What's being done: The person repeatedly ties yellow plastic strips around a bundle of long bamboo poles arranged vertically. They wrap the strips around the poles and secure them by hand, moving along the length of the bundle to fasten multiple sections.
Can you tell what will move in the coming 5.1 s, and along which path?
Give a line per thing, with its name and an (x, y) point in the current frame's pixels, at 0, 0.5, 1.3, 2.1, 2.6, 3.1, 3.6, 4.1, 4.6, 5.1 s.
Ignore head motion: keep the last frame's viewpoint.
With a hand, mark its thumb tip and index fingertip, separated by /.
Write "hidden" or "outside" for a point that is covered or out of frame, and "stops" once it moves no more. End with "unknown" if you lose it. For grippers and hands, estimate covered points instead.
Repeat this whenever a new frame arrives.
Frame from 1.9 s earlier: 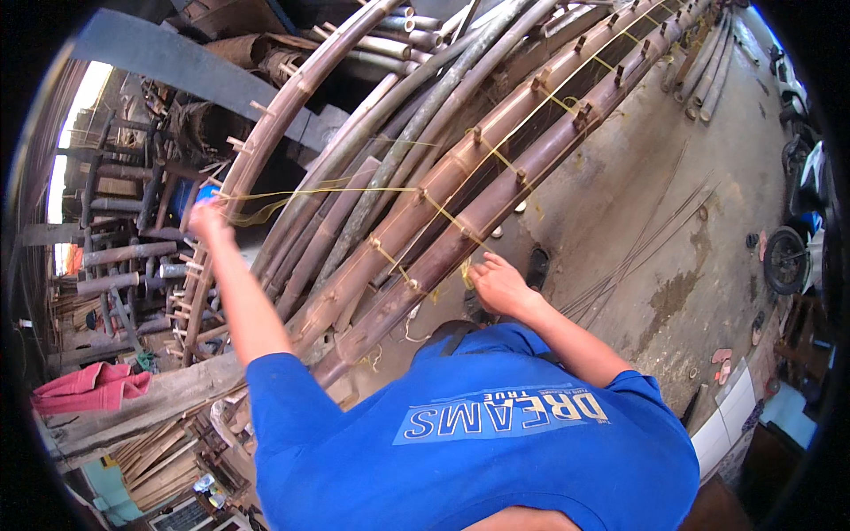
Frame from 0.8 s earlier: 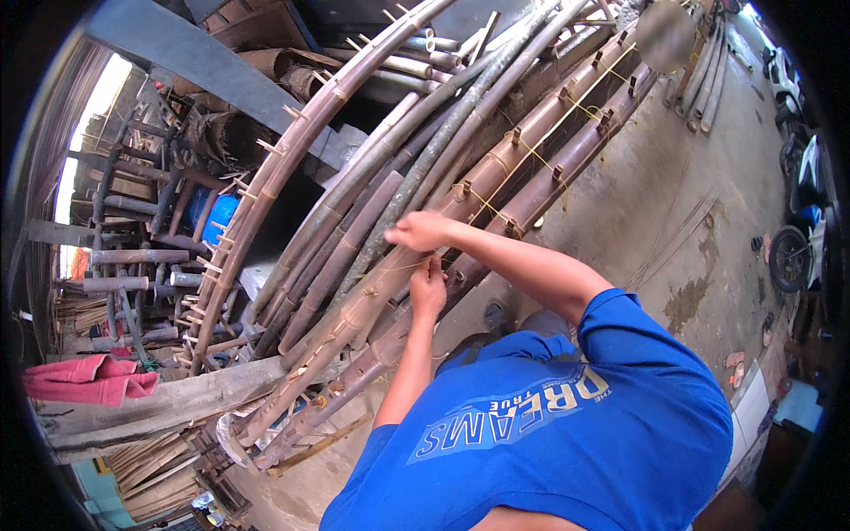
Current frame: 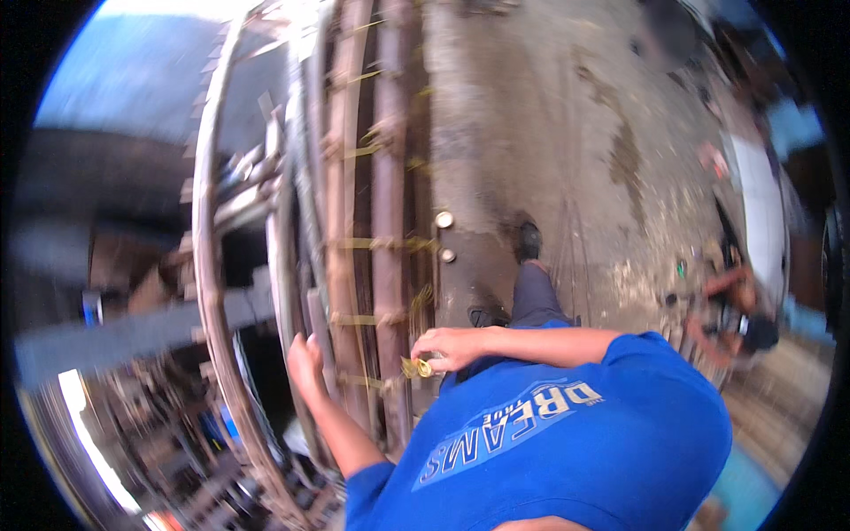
long thin bamboo slat: hidden (578, 120) (572, 110) outside outside outside outside outside outside outside
left hand: (312, 336)/(302, 333) (562, 210)/(554, 205) (570, 216)/(564, 213) (447, 40)/(438, 43) (343, 124)/(341, 145) outside outside outside outside outside
right hand: (430, 362)/(428, 356) (546, 182)/(545, 185) (565, 160)/(566, 162) outside (386, 17)/(384, 33) outside outside outside outside outside

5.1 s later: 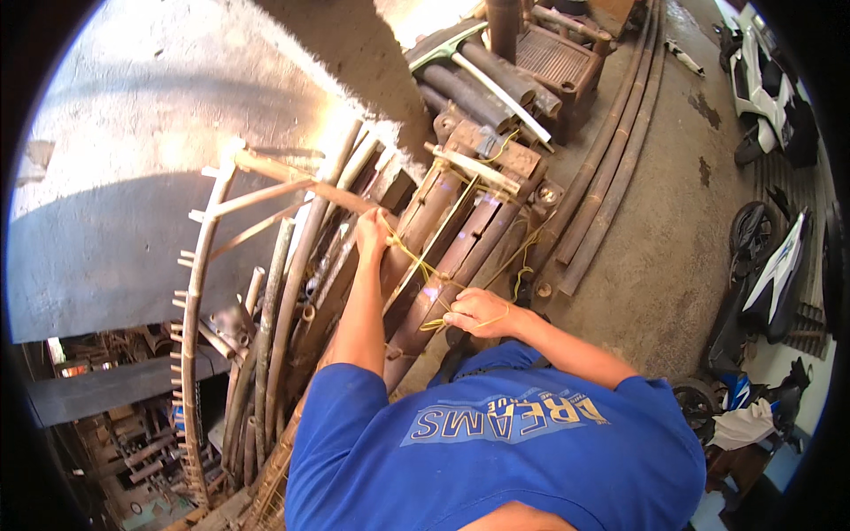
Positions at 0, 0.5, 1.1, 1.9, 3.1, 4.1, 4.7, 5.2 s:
yellow plastic twine: (425, 269) (395, 246) hidden hidden (420, 249) stops
yellow plastic twine: (471, 183) (471, 183) (501, 193) (469, 199) (481, 170) stops
yellow plastic twine: (371, 331) (371, 331) hidden hidden (286, 414) (372, 329) stops
yellow plastic twine: hidden hidden hidden hidden (302, 446) (343, 384) (289, 408) (327, 400)
left hand: (371, 209)/(367, 214) (210, 216)/(210, 217) (469, 198)/(462, 198) (411, 139)/(422, 142) (377, 326)/(372, 320) (310, 328)/(310, 322) (333, 372)/(338, 364) (281, 335)/(288, 331)
right hand: (451, 319)/(464, 324) (526, 287)/(525, 290) (415, 263)/(420, 267) (532, 247)/(544, 255) (291, 416)/(293, 401) (381, 420)/(377, 419) (294, 375)/(313, 371) (429, 372)/(422, 382)

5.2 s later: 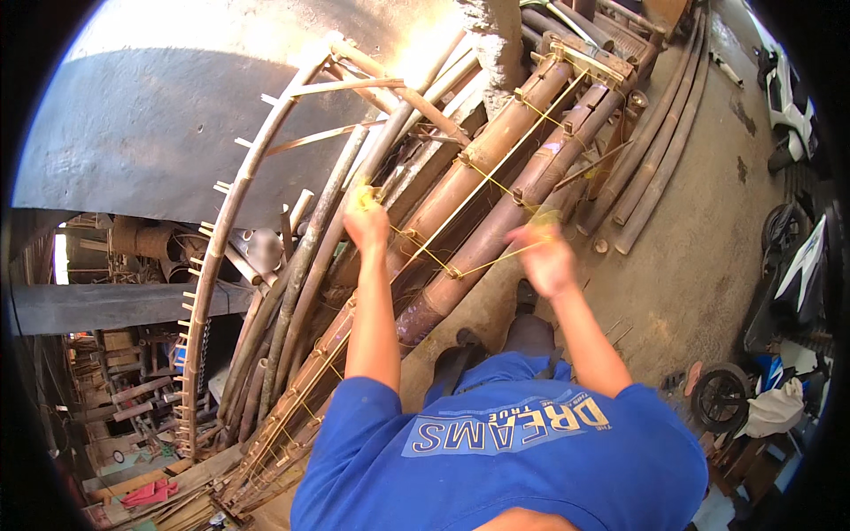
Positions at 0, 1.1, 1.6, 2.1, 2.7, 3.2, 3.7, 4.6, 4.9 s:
yellow plastic twine: hidden (352, 368) (375, 303) (374, 321) stops
yellow plastic twine: hidden hidden hidden (268, 407) (294, 406) (321, 405) (329, 371) stops
yellow plastic twine: hidden hidden hidden hidden hidden (308, 400) (283, 394) (241, 382) (308, 407)
left hand: (367, 188)/(372, 190) (372, 307)/(371, 300) (343, 258)/(343, 255) (339, 350)/(336, 340) (344, 352)/(341, 342) (334, 351)/(338, 346) (308, 302)/(311, 298) (310, 387)/(313, 378) (288, 386)/(296, 383)
right hand: (540, 243)/(529, 255) (362, 377)/(385, 375) (391, 403)/(379, 385) (287, 392)/(297, 391) (296, 395)/(311, 392) (356, 452)/(377, 444) (438, 377)/(421, 373) (265, 400)/(280, 407) (326, 436)/(342, 437)

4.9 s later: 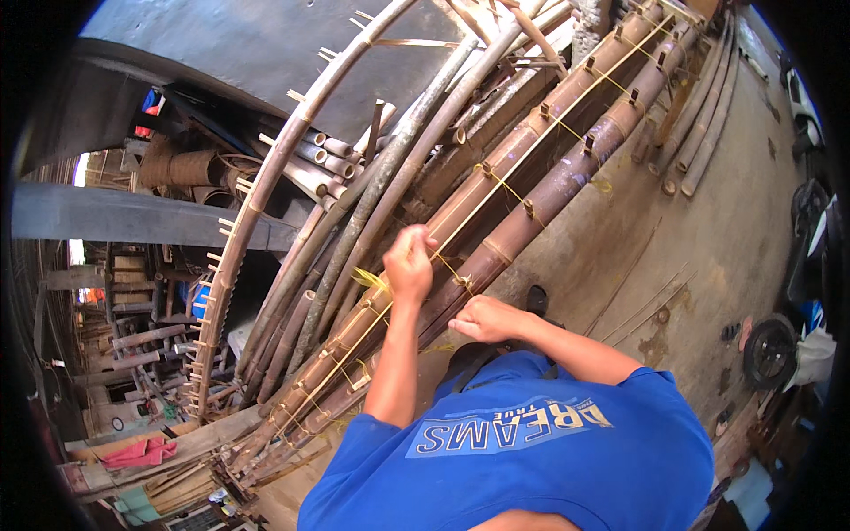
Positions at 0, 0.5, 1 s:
yellow plastic twine: (375, 305) (388, 332) (325, 349)
left hand: (420, 231)/(428, 230) (360, 260)/(360, 253) (383, 305)/(388, 297)
right hand: (455, 324)/(474, 328) (422, 371)/(421, 373) (353, 288)/(372, 281)

